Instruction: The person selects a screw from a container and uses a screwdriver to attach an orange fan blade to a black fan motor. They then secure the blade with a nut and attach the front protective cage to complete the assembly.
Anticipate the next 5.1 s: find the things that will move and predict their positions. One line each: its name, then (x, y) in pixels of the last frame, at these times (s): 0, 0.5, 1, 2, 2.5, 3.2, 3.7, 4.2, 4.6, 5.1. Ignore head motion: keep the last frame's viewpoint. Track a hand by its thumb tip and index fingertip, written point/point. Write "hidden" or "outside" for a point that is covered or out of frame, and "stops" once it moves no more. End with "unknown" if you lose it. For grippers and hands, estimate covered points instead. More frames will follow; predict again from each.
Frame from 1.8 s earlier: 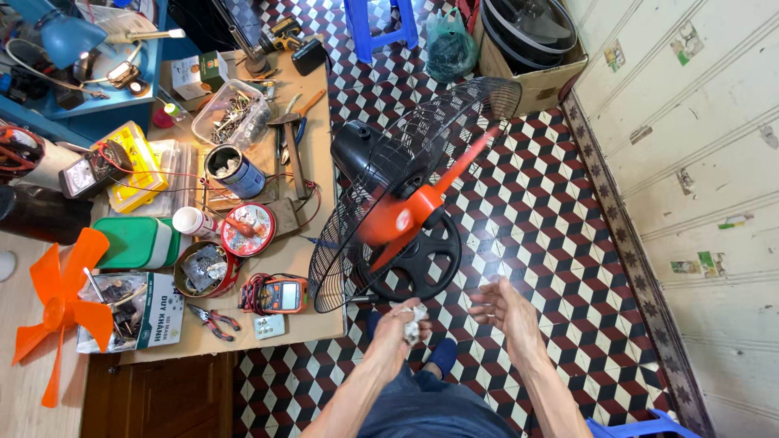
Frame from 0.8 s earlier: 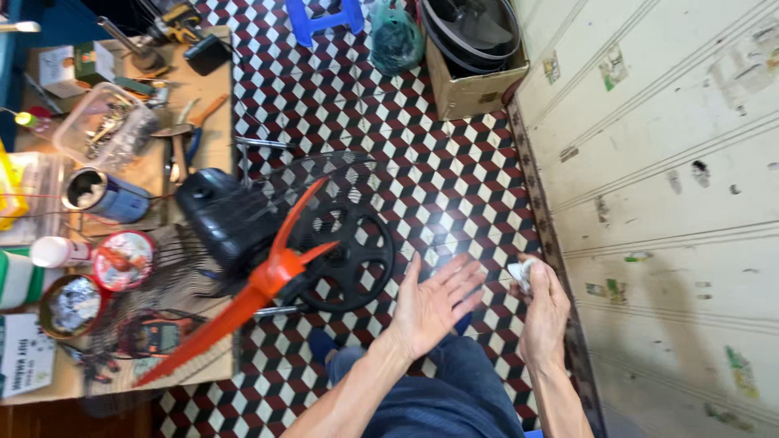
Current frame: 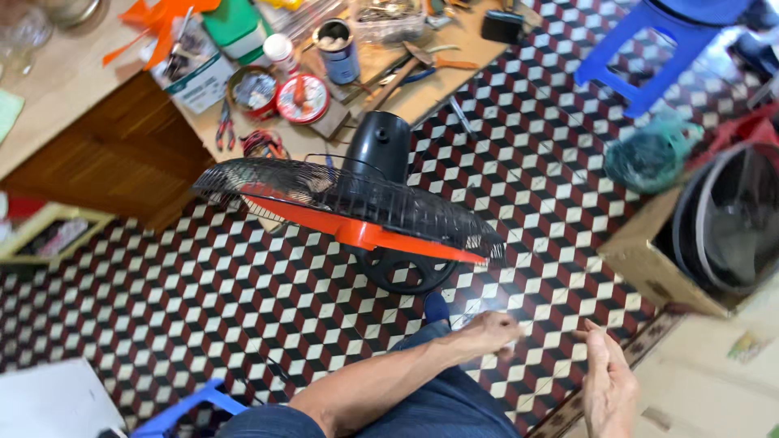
black pedestal fan with orange blades: (365, 207) (380, 214) (380, 212) (381, 208) (377, 209) (380, 212) (372, 209) (380, 210) stops
crumpled white tissue: (414, 344) (371, 287) (373, 282) (377, 288) (377, 291) (379, 285) (374, 277) (376, 272) (380, 279) (376, 284)
left hand: (521, 333)/(520, 341) (347, 266)/(365, 263) (354, 253)/(365, 258) (361, 257)/(364, 256) (360, 268)/(363, 268) (358, 261)/(358, 256) (346, 258)/(365, 260) (352, 248)/(371, 258) (366, 254)/(354, 249) (356, 265)/(343, 260)
right hand: (599, 338)/(585, 331) (572, 253)/(555, 258) (570, 240)/(556, 251) (570, 243)/(560, 253) (569, 246)/(560, 256) (568, 247)/(557, 257) (564, 245)/(557, 253) (557, 240)/(556, 248) (552, 240)/(550, 250) (551, 242)/(550, 251)

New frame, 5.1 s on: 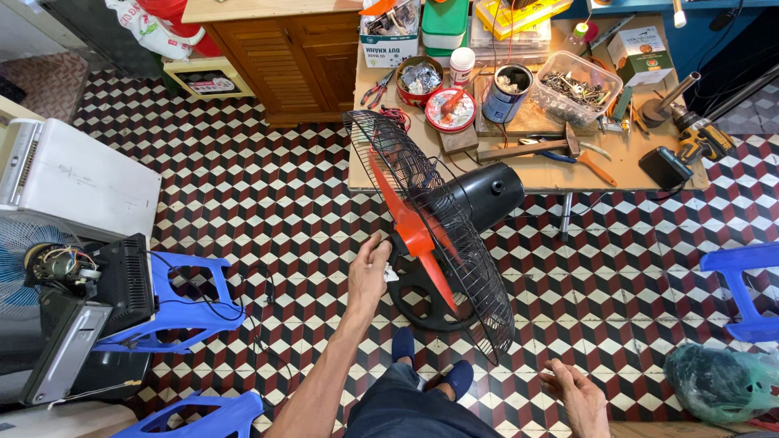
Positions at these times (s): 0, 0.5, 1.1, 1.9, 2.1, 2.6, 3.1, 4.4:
left hand: (386, 246)/(380, 236) (379, 244)/(382, 239) (378, 242)/(389, 243) (383, 241)/(391, 243) (397, 246)/(393, 238) (382, 239)/(394, 247) (375, 240)/(389, 245) (403, 245)/(399, 242)

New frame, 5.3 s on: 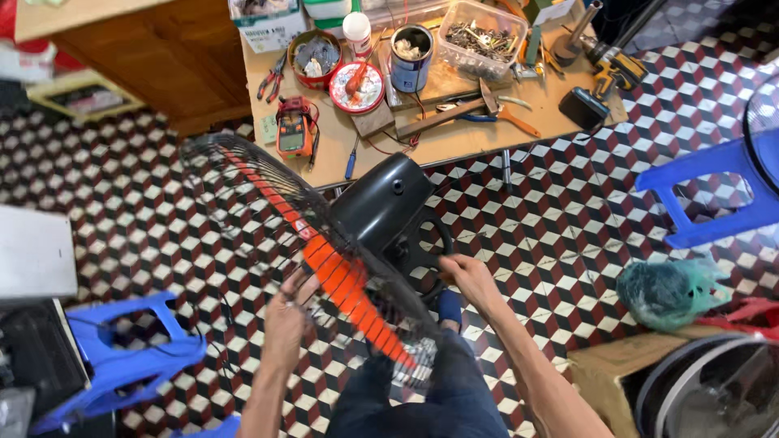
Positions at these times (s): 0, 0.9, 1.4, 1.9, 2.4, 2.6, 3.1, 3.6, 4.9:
black pedestal fan with orange blades: (347, 243) (344, 234) (332, 229) (340, 235) (345, 233) (338, 233) stops
crumpled white tissue: hidden hidden hidden hidden hidden hidden hidden (255, 435) (270, 348)
left hand: (315, 285)/(308, 270) (323, 282)/(321, 270) (325, 277)/(316, 268) (308, 301)/(291, 294) (345, 412)/(339, 419) (367, 427)/(361, 426) (344, 395)/(341, 393) (259, 422)/(256, 414) (209, 301)/(211, 272)
right hand: (445, 260)/(441, 263) (415, 221)/(412, 224) (414, 217)/(414, 222) (412, 220)/(420, 227) (416, 211)/(416, 221) (430, 213)/(428, 223) (465, 254)/(463, 270) (387, 331)/(399, 334) (268, 332)/(264, 340)

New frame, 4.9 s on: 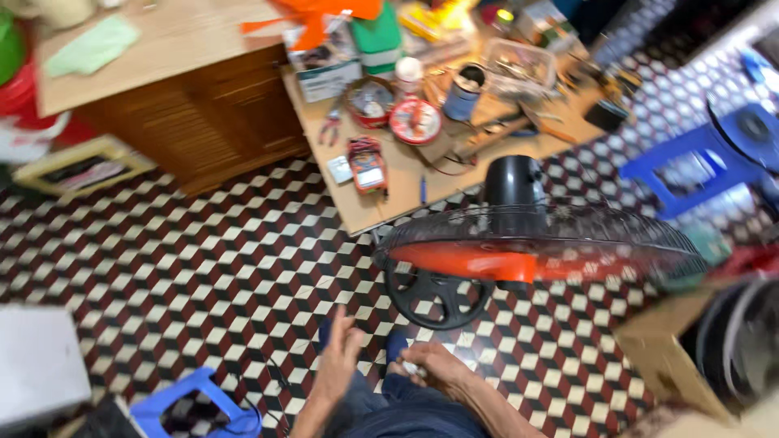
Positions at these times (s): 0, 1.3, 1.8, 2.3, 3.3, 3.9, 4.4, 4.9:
crumpled white tissue: (411, 367) hidden hidden hidden outside outside hidden hidden
small pale green pack: (340, 169) (340, 169) (337, 170) (339, 206) outside outside outside (364, 403)
left hand: (357, 332)/(339, 306) (421, 135)/(430, 129) (331, 184)/(324, 155) (338, 217)/(341, 202) (340, 374)/(361, 386) (289, 399)/(304, 410) (292, 434)/outside (410, 203)/(397, 229)
right hand: (405, 352)/(401, 361) (375, 367)/(375, 365) (339, 343)/(341, 350) (340, 295)/(336, 299) outside outside outside (380, 402)/(373, 390)

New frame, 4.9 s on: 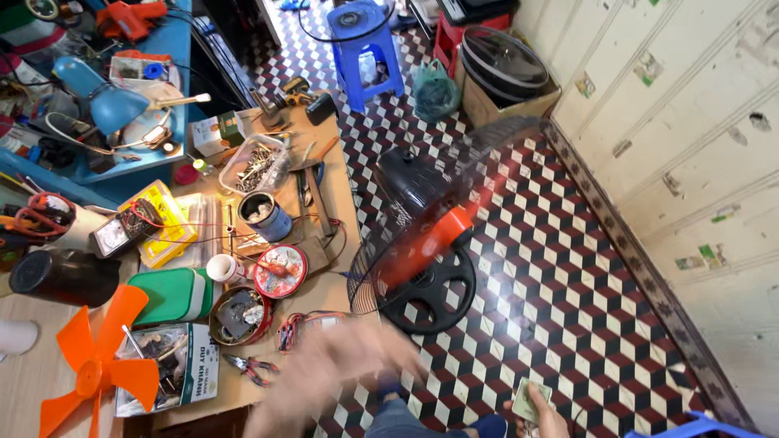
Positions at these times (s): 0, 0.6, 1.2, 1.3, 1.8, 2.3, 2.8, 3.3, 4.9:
black pedestal fan with orange blades: (432, 209) (432, 209) (432, 209) (432, 209) (432, 209) (432, 209) (432, 209) (432, 209) (440, 243)
crumpled white tissue: hidden outside outside outside outside outside outside (561, 382) (551, 280)
small pale green pack: (531, 400) (539, 421) (543, 413) (539, 418) outside (295, 410) (291, 389) (271, 406) (271, 406)
left hand: (362, 324)/(387, 344) (357, 145)/(359, 133) (218, 297)/(244, 283) (224, 331)/(253, 313) outside/(436, 422) (305, 412)/(272, 411) (297, 387)/(261, 381) (265, 340)/(246, 338) (423, 198)/(419, 175)
right hand: (532, 382)/(518, 387) (542, 405)/(528, 409) (540, 399)/(530, 408) (535, 402)/(525, 411) outside (479, 407)/(481, 422) outside/(483, 432) (564, 363)/(552, 357) (539, 224)/(519, 214)

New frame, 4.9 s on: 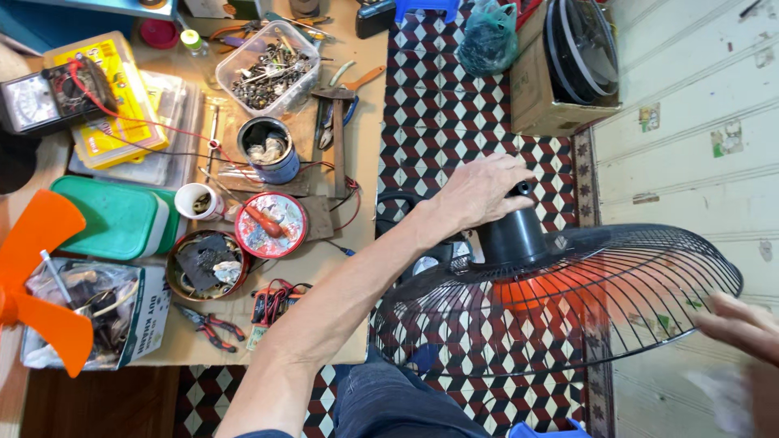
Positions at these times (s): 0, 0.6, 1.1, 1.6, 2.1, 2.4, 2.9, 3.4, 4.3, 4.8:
black pedestal fan with orange blades: (526, 262) (522, 258) (505, 272) stops
crumpled white tissue: (727, 395) (655, 335) outside (680, 399) (637, 372) (661, 417) (662, 427) outside outside (251, 379)
left hand: (528, 206)/(528, 174) (517, 193)/(505, 174) (493, 156)/(484, 115) (256, 380)/(264, 361) (480, 372)/(476, 364) (618, 397)/(597, 367) (581, 394)/(571, 379) (520, 410)/(525, 389) outside (257, 354)/(250, 349)
right hand: (727, 320)/(698, 295) (634, 296)/(619, 276) outside/(768, 392) (626, 383)/(621, 364) (588, 354)/(577, 351) (588, 346)/(564, 363) (620, 376)/(587, 406) (600, 364)/(576, 368) (566, 348)/(550, 353) (481, 354)/(479, 351)

